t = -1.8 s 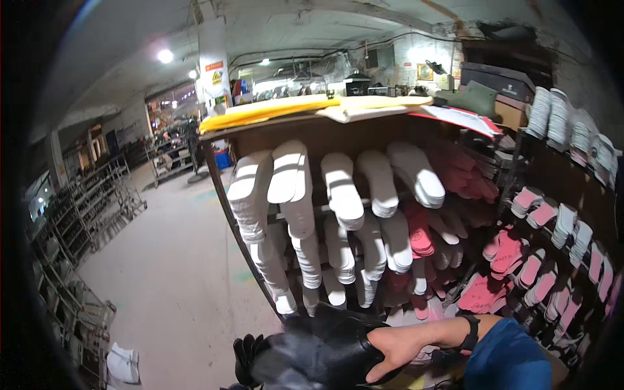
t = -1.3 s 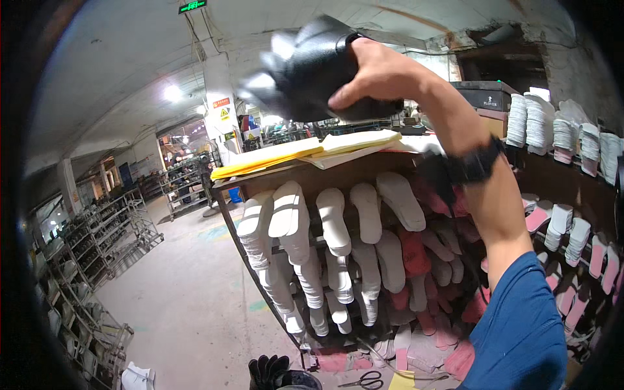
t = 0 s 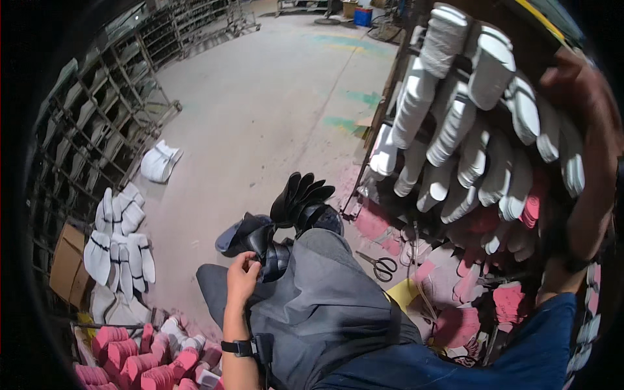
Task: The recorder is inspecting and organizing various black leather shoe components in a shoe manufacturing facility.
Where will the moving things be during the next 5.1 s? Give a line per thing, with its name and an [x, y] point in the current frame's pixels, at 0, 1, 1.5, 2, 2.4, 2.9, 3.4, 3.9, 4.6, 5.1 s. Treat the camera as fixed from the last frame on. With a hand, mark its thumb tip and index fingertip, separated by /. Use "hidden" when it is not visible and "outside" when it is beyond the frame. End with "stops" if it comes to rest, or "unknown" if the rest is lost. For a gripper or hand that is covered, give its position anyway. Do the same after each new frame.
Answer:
stack of black leather shoe uppers: [297, 198] [293, 200] [290, 186] [264, 182] [223, 240] [183, 264] [199, 271] [200, 273] [221, 256] [228, 261]
left hand: [256, 265]/[253, 257] [282, 218]/[270, 214] [293, 211]/[286, 204] [221, 207]/[243, 198] [201, 270]/[202, 253] [196, 299]/[192, 278] [190, 306]/[189, 281] [185, 308]/[189, 285] [197, 289]/[205, 272] [214, 260]/[221, 246]
right hand: [585, 73]/[562, 56] [295, 211]/[299, 212] [305, 195]/[303, 194] [311, 179]/[289, 179] [276, 227]/[261, 231] [296, 234]/[287, 220] [331, 216]/[329, 189] [323, 230]/[321, 199] [267, 261]/[269, 246] [271, 282]/[273, 260]

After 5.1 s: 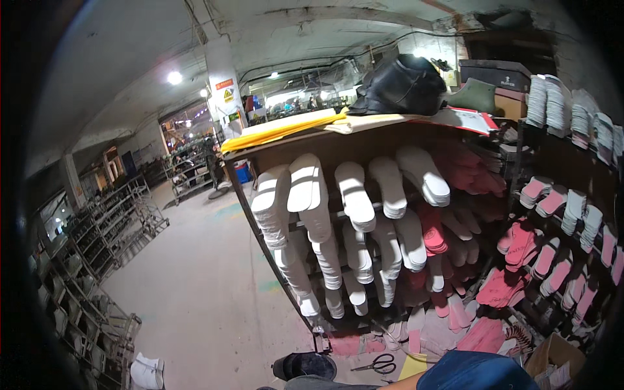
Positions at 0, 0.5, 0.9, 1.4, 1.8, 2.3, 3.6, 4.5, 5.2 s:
black leather shoe upper: hidden hidden hidden hidden hidden hidden outside [265, 343] [290, 91]
right hand: outside outside outside outside outside outside outside [313, 359]/[303, 347] [299, 76]/[302, 52]

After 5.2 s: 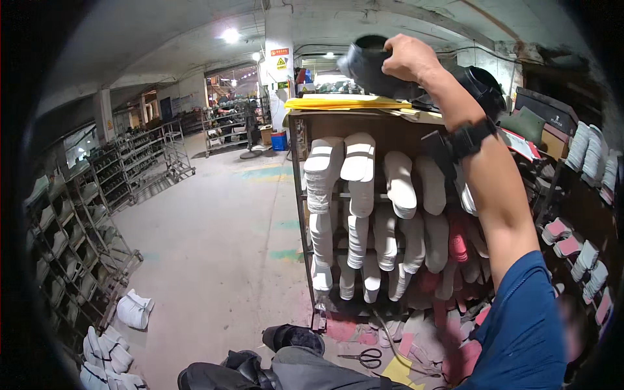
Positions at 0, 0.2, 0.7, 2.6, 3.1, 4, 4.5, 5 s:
nested stack of black leather shoe uppers: [480, 92] [480, 92] [480, 92] [480, 92] [480, 92] [480, 92] [480, 92] [455, 97]
stack of black leather shoe uppers: [215, 378] [217, 386] outside [232, 386] [222, 366] [367, 35] [379, 89] [378, 83]
black leather shoe upper: [375, 68] [382, 88] hidden hidden [378, 93] [378, 93] hidden hidden
left hand: outside/[223, 387] outside outside outside outside/[231, 383] [298, 310]/[284, 282] [334, 262]/[325, 239] [347, 285]/[342, 267]
right hand: [382, 58]/[387, 37] [382, 85]/[385, 63] [313, 286]/[297, 251] [292, 368]/[284, 358] [278, 378]/[276, 366] [405, 59]/[401, 37] [379, 77]/[374, 57] [463, 89]/[477, 70]

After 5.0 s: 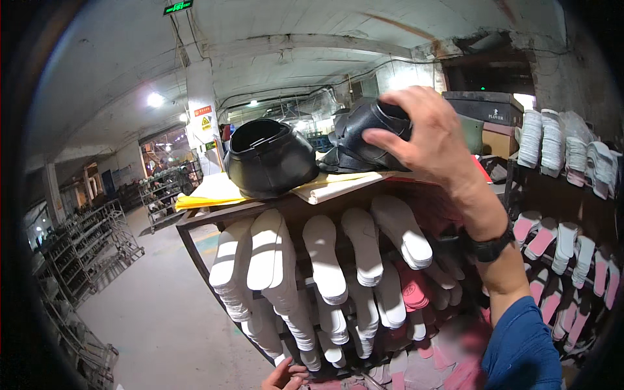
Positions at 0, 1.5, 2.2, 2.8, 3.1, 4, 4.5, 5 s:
nested stack of black leather shoe uppers: [369, 138] [391, 124] [379, 129] [371, 136] [368, 139] hidden hidden hidden
left hand: [300, 377]/[291, 358] [296, 382]/[292, 369] [291, 387]/[286, 373] outside/[286, 381] outside/[283, 385] outside outside outside
right hand: [369, 139]/[386, 103] [415, 98]/[415, 90] [387, 115]/[385, 91] [379, 112]/[388, 93] [389, 111]/[403, 87] outside outside outside

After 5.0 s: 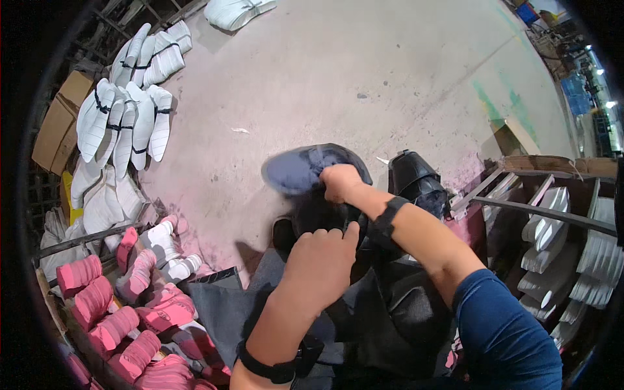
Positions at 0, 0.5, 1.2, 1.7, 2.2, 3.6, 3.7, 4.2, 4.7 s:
fur-lined black leather shoe upper: [307, 174] [571, 106] [601, 170] [569, 174] [562, 165] [552, 173] [545, 171] [537, 172] [527, 175]
fur-lined black leather shoe upper: hidden [410, 138] [456, 170] [443, 168] [436, 164] [427, 155] [428, 154] [419, 156] [410, 154]
left hand: [346, 261]/[346, 230] [375, 193]/[377, 172] [404, 240]/[375, 174] [372, 234]/[342, 183] [364, 227]/[332, 183] [351, 218]/[302, 170] [356, 218]/[298, 172] [334, 221]/[278, 169] [337, 213]/[272, 162]
right hand: [330, 190]/[332, 183] [458, 163]/[450, 128] [538, 170]/[525, 151] [568, 177]/[548, 140] [560, 179]/[550, 149] [554, 181]/[548, 160] [549, 177]/[543, 158] [549, 183]/[543, 163] [542, 185]/[533, 162]

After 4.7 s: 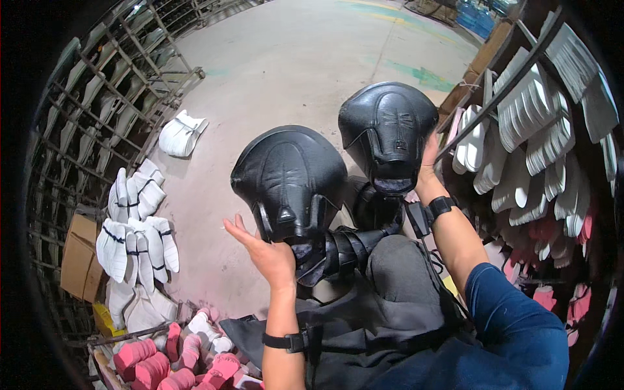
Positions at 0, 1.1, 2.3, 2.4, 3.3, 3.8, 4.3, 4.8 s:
fur-lined black leather shoe upper: [388, 135] [358, 118] [320, 176] [320, 172] [256, 255] [266, 248] [270, 255] hidden
fur-lined black leather shoe upper: [289, 183] [329, 184] hidden hidden hidden hidden hidden hidden
stack of fur-lined black shoe uppers: [375, 208] hidden hidden hidden [366, 199] [363, 171] [345, 189] [284, 220]
left hand: [273, 233]/[225, 219] [300, 237]/[259, 209] [291, 219]/[271, 211] [302, 216]/[282, 204] [274, 274]/[261, 270] [294, 263]/[284, 266] [295, 212]/[304, 194] [228, 259]/[243, 224]
right hand: [434, 125]/[414, 117] [390, 121]/[359, 123] [330, 166]/[328, 161] [332, 158]/[329, 155] [363, 191]/[369, 201] [376, 168]/[369, 167] [401, 215]/[371, 199] [356, 226]/[344, 209]

